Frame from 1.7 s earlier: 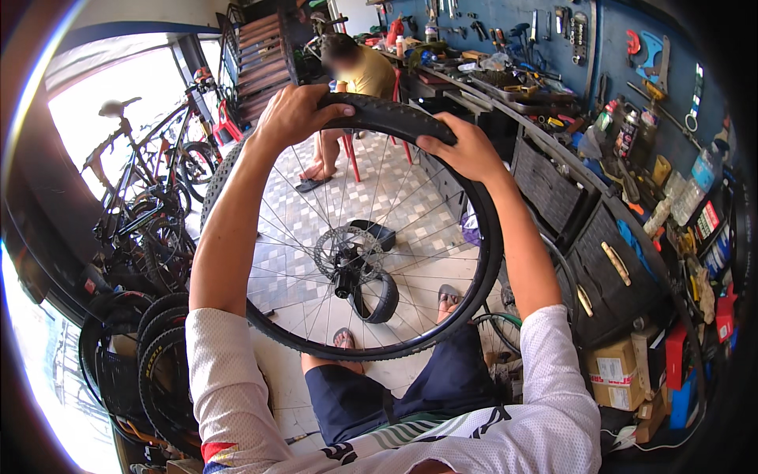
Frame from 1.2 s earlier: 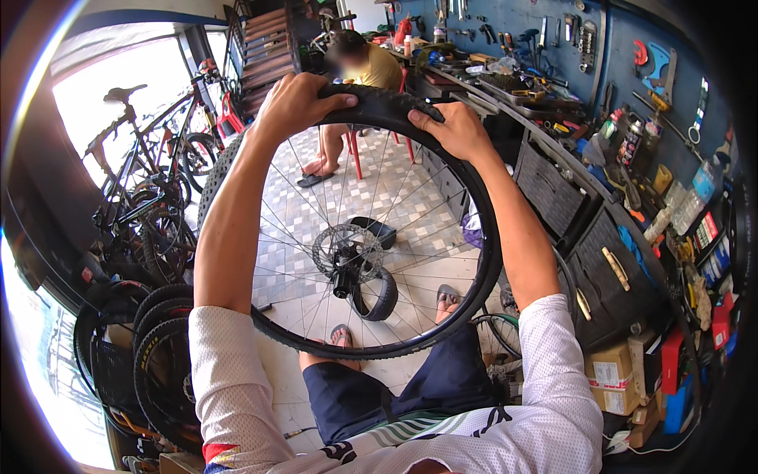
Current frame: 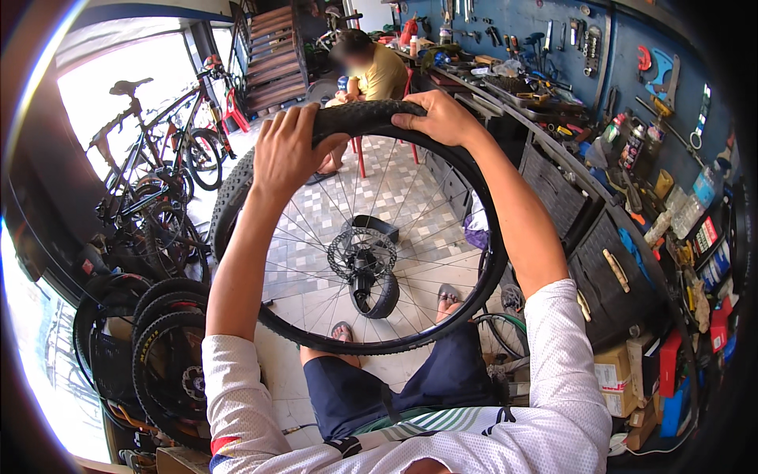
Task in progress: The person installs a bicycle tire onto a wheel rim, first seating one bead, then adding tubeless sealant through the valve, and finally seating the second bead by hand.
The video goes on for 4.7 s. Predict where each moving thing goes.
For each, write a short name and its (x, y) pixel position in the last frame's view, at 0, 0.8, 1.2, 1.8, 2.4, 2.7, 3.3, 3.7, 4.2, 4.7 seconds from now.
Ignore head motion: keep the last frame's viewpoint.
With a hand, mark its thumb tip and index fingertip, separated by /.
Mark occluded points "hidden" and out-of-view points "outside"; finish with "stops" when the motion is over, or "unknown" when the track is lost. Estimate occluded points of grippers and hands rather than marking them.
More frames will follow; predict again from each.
bicycle wheel with black knobby tire and disc rotor: (361, 237) (364, 236) (366, 238) (362, 233) (341, 230) (326, 227) (320, 236) (309, 235) (338, 238) (341, 242)
left hand: (345, 135)/(316, 104) (367, 121)/(337, 121) (368, 113)/(347, 113) (291, 105)/(281, 103) (233, 116)/(222, 124) (202, 128)/(194, 127) (196, 128)/(188, 127) (186, 138)/(180, 131) (342, 114)/(318, 112) (322, 123)/(296, 101)
right hand: (391, 122)/(398, 119) (399, 124)/(407, 115) (372, 119)/(382, 111) (431, 138)/(434, 116) (467, 235)/(455, 239) (431, 284)/(427, 275) (413, 317)/(409, 300) (396, 324)/(396, 322) (387, 139)/(391, 97) (378, 112)/(385, 111)

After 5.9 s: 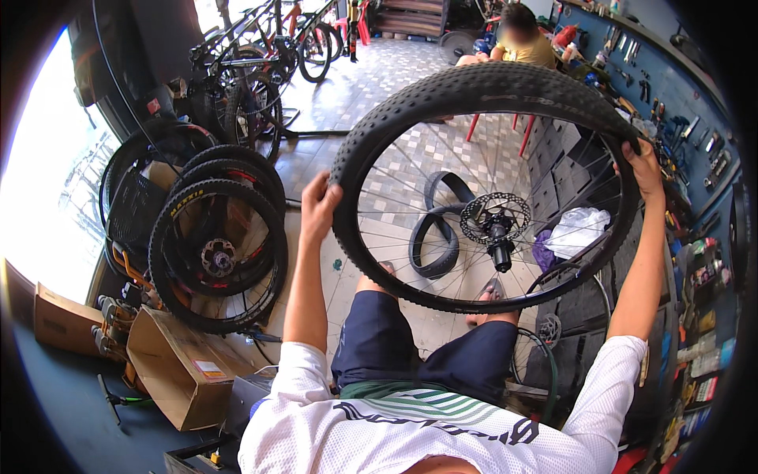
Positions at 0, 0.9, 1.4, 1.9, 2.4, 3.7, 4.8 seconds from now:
bicycle wheel with black knobby tire and disc rotor: (488, 199) (498, 201) (504, 206) (501, 198) (503, 202) (508, 205) (489, 211)
left hand: (345, 187)/(347, 178) (415, 122)/(394, 95) (428, 108)/(401, 114) (414, 105)/(392, 109) (433, 89)/(411, 103) (453, 86)/(431, 69) (488, 78)/(458, 88)
right hand: (626, 140)/(619, 146) (616, 146)/(611, 147) (535, 124)/(550, 68) (445, 98)/(465, 81) (447, 86)/(468, 81) (497, 91)/(515, 81) (490, 76)/(505, 72)

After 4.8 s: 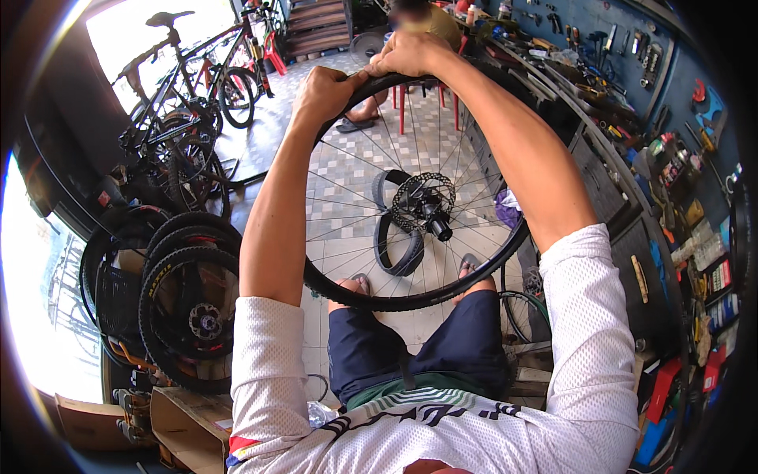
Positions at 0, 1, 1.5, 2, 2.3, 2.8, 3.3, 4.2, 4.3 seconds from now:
bicycle wheel with black knobby tire and disc rotor: (417, 196) (412, 183) (411, 191) (410, 194) (419, 187) (403, 190) (407, 216) (411, 253) (411, 252)
left hand: (372, 74)/(350, 94) (448, 65)/(415, 48) (420, 55)/(397, 63) (423, 55)/(396, 60) (406, 35)/(398, 49) (327, 104)/(295, 117) (364, 206)/(348, 190) (398, 247)/(387, 240) (397, 246)/(387, 239)
right hand: (373, 72)/(389, 62) (457, 61)/(467, 57) (429, 58)/(445, 54) (429, 60)/(447, 60) (440, 64)/(458, 60) (453, 77)/(465, 38) (427, 172)/(424, 136) (435, 227)/(431, 203) (433, 226)/(429, 203)

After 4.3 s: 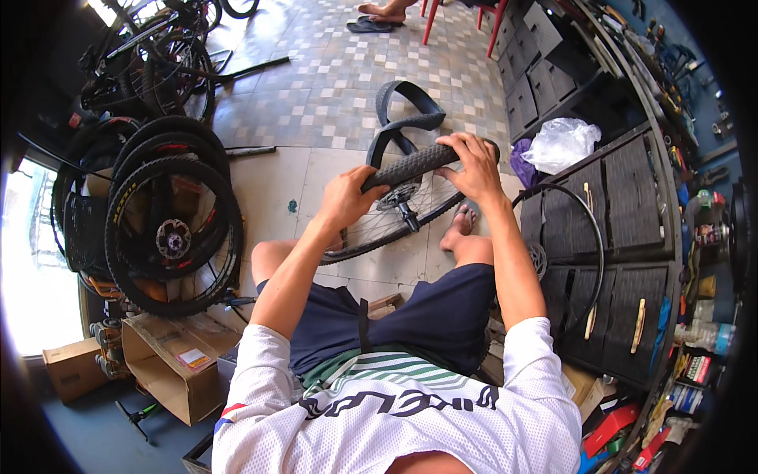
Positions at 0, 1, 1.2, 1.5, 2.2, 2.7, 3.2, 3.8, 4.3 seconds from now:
bicycle wheel with black knobby tire and disc rotor: (403, 197) (401, 186) (402, 186) (403, 180) (406, 188) (380, 204) (414, 196) (399, 190) (389, 201)
blue tire inflator with pressure gauge and hose: (238, 301) (238, 301) (238, 301) (238, 301) (238, 301) (238, 301) (248, 300) (252, 306) (239, 269)
left hand: (387, 186)/(375, 173) (394, 169)/(378, 144) (396, 172)/(386, 137) (390, 152)/(377, 128) (428, 160)/(404, 165) (267, 195)/(267, 196) (269, 294)/(271, 305) (268, 301)/(274, 307) (259, 301)/(255, 299)
right hand: (438, 169)/(440, 139) (420, 150)/(415, 143) (421, 148)/(417, 138) (426, 134)/(429, 110) (455, 120)/(451, 106) (393, 127)/(402, 127) (455, 108)/(458, 116) (438, 114)/(443, 121) (421, 143)/(426, 145)

